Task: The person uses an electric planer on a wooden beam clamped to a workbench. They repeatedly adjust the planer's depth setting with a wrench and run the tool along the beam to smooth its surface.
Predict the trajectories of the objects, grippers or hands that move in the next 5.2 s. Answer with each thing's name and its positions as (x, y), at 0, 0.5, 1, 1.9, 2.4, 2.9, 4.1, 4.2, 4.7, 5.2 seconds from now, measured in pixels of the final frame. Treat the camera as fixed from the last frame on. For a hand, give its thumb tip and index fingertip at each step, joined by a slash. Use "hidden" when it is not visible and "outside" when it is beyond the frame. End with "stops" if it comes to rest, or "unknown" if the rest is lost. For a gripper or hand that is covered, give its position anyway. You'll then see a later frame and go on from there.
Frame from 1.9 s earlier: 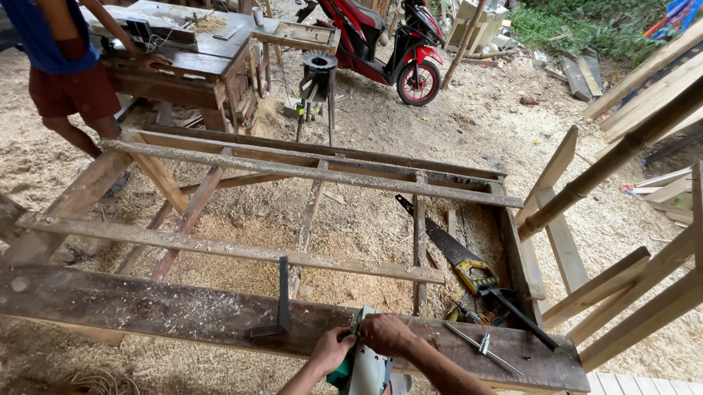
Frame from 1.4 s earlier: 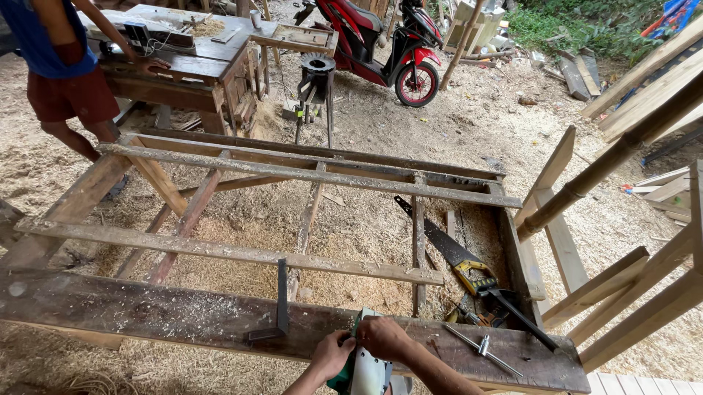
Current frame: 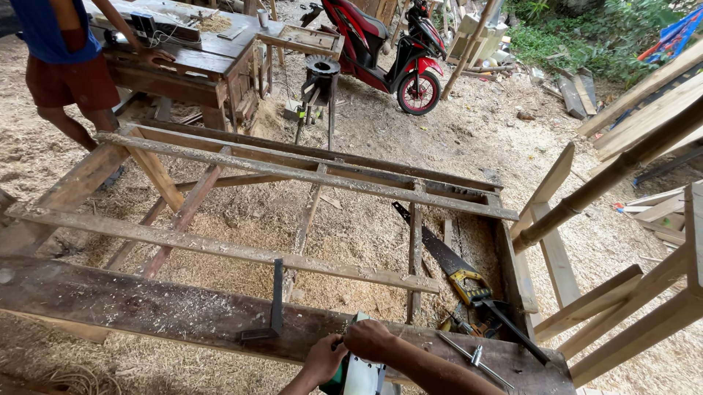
green and silver electric planer: (360, 371) (360, 367) (360, 366) (363, 365) (360, 379) (355, 381) (351, 381) (352, 382) (349, 375) (369, 348)
left hand: (349, 342)/(344, 346) (350, 340)/(344, 340) (350, 336)/(349, 338) (349, 337)/(346, 338) (351, 342)/(348, 340) (348, 345)/(345, 341) (349, 351)/(349, 349) (349, 351)/(346, 350) (277, 345)/(281, 321) (271, 343)/(271, 340)
right hand: (355, 339)/(358, 343) (354, 345)/(355, 346) (352, 339)/(362, 345) (356, 339)/(361, 343) (352, 350)/(363, 351) (353, 355)/(358, 354) (366, 365)/(370, 365) (369, 364)/(374, 365) (375, 360)/(353, 359) (378, 332)/(390, 327)

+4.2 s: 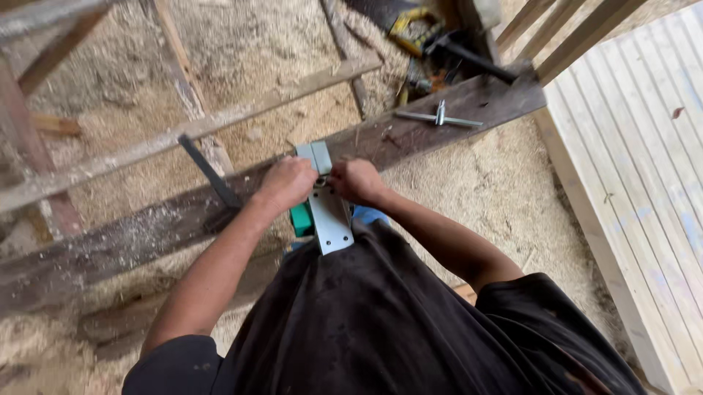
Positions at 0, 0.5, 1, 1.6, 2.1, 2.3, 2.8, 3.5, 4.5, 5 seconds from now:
green and silver electric planer: (324, 202) (318, 198) (323, 166) (324, 156) (325, 173) (329, 171) (332, 178) (328, 180) stops
metal try square: (218, 182) (218, 182) (215, 191) (256, 177) (314, 183) (319, 180) (330, 178) (329, 177) (326, 192) (325, 192)
left hand: (306, 181)/(304, 181) (240, 211)/(226, 191) (231, 215)/(230, 212) (270, 196)/(256, 202) (322, 201)/(312, 189) (327, 193)/(315, 181) (330, 190)/(322, 177) stops
right hand: (332, 178)/(337, 175) (334, 174)/(315, 182) (323, 147)/(334, 134) (322, 135)/(329, 113) (331, 146)/(324, 120) (334, 146)/(324, 123) (333, 146)/(331, 143) (330, 150)/(327, 145) (315, 169)/(324, 151) (316, 168)/(324, 149)

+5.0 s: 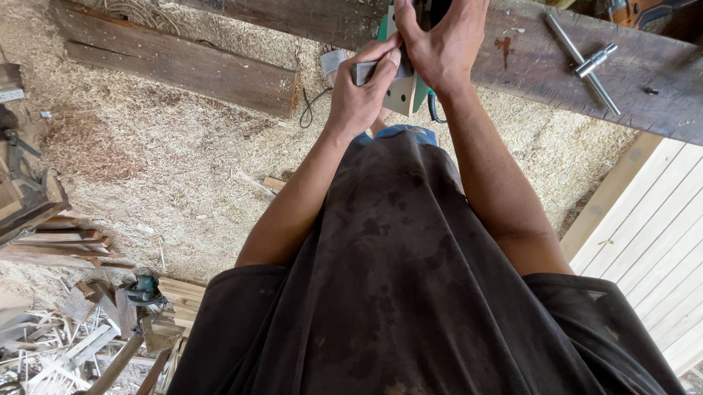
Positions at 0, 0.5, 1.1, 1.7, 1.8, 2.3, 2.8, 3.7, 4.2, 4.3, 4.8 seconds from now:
green and silver electric planer: (404, 42) (404, 36) (405, 33) (404, 35) (404, 35) (403, 37) (402, 33) (407, 31) (405, 31) (404, 32) (401, 24)
metal try square: (393, 53) (381, 36) (381, 31) (382, 31) (382, 31) (381, 34) (379, 31) (397, 45) (394, 45) (394, 45) (374, 22)
left hand: (396, 59)/(401, 35) (372, 50)/(373, 26) (371, 46)/(374, 22) (370, 45)/(376, 21) (371, 43)/(377, 18) (368, 46)/(374, 22) (366, 45)/(373, 24) (397, 48)/(401, 24) (393, 48)/(399, 25) (393, 51)/(400, 28) (368, 43)/(369, 18)
right hand: (407, 6)/outside outside outside outside outside outside outside outside outside outside outside

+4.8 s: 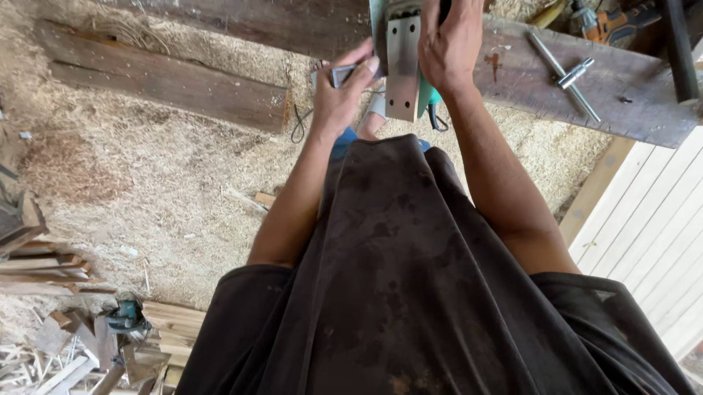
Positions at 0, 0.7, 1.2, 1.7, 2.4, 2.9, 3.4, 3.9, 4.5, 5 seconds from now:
metal try square: (378, 44) (380, 41) (381, 37) (377, 32) (382, 43) (382, 41) (382, 38) (381, 38) (410, 35) (409, 33)
left hand: (373, 63)/(373, 41) (371, 54)/(374, 31) (371, 51)/(374, 31) (367, 48)/(369, 27) (373, 60)/(376, 37) (372, 58)/(376, 38) (372, 58)/(377, 38) (374, 58)/(377, 35) (402, 59)/(403, 35) (401, 59)/(401, 35)

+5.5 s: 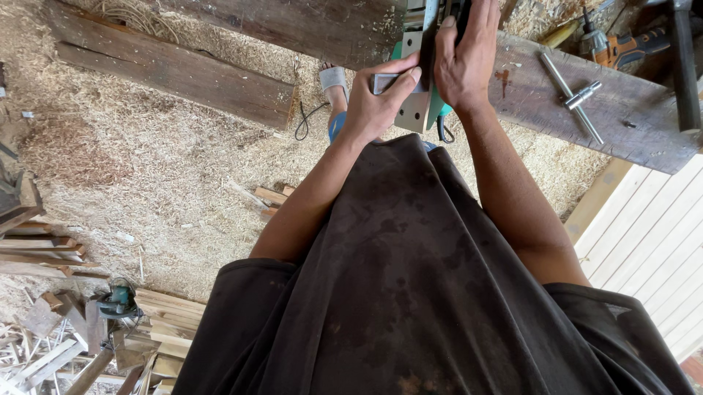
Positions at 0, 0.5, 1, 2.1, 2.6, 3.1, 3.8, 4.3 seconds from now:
green and silver electric planer: (420, 59) (421, 48) (426, 52) (402, 108) (400, 104) (403, 101) (408, 102) (411, 103)
metal try square: (426, 50) (371, 24) outside stops
left hand: (416, 75)/(419, 53) (366, 44)/(367, 21) (285, 13)/outside (377, 97)/(376, 84) (378, 94)/(370, 79) (378, 92)/(368, 80) (392, 78)/(391, 60) (396, 81)/(392, 60)
right hand: (455, 20)/outside (446, 7)/outside (465, 22)/(486, 3) (444, 101)/(449, 83) (443, 94)/(443, 81) (444, 90)/(443, 78) (448, 91)/(445, 80) (450, 92)/(448, 81)

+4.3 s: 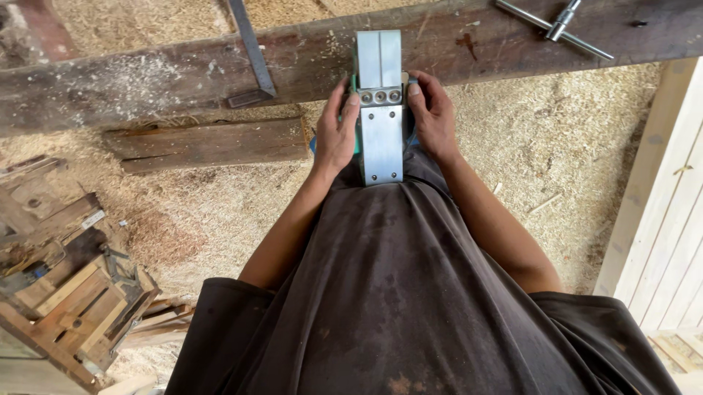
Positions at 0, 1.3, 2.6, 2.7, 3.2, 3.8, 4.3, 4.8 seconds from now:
left hand: (356, 99)/(348, 78) (355, 93)/(351, 76) (354, 78)/(359, 81) (352, 74)/(358, 78) (351, 73)/(353, 65) stops
right hand: (412, 85)/(408, 73) (440, 88)/(430, 86) (382, 91)/(381, 82) (380, 86)/(380, 79) (375, 84)/(386, 78) (372, 82)/(389, 80) (372, 80)/(390, 76) (368, 72)/(393, 86)

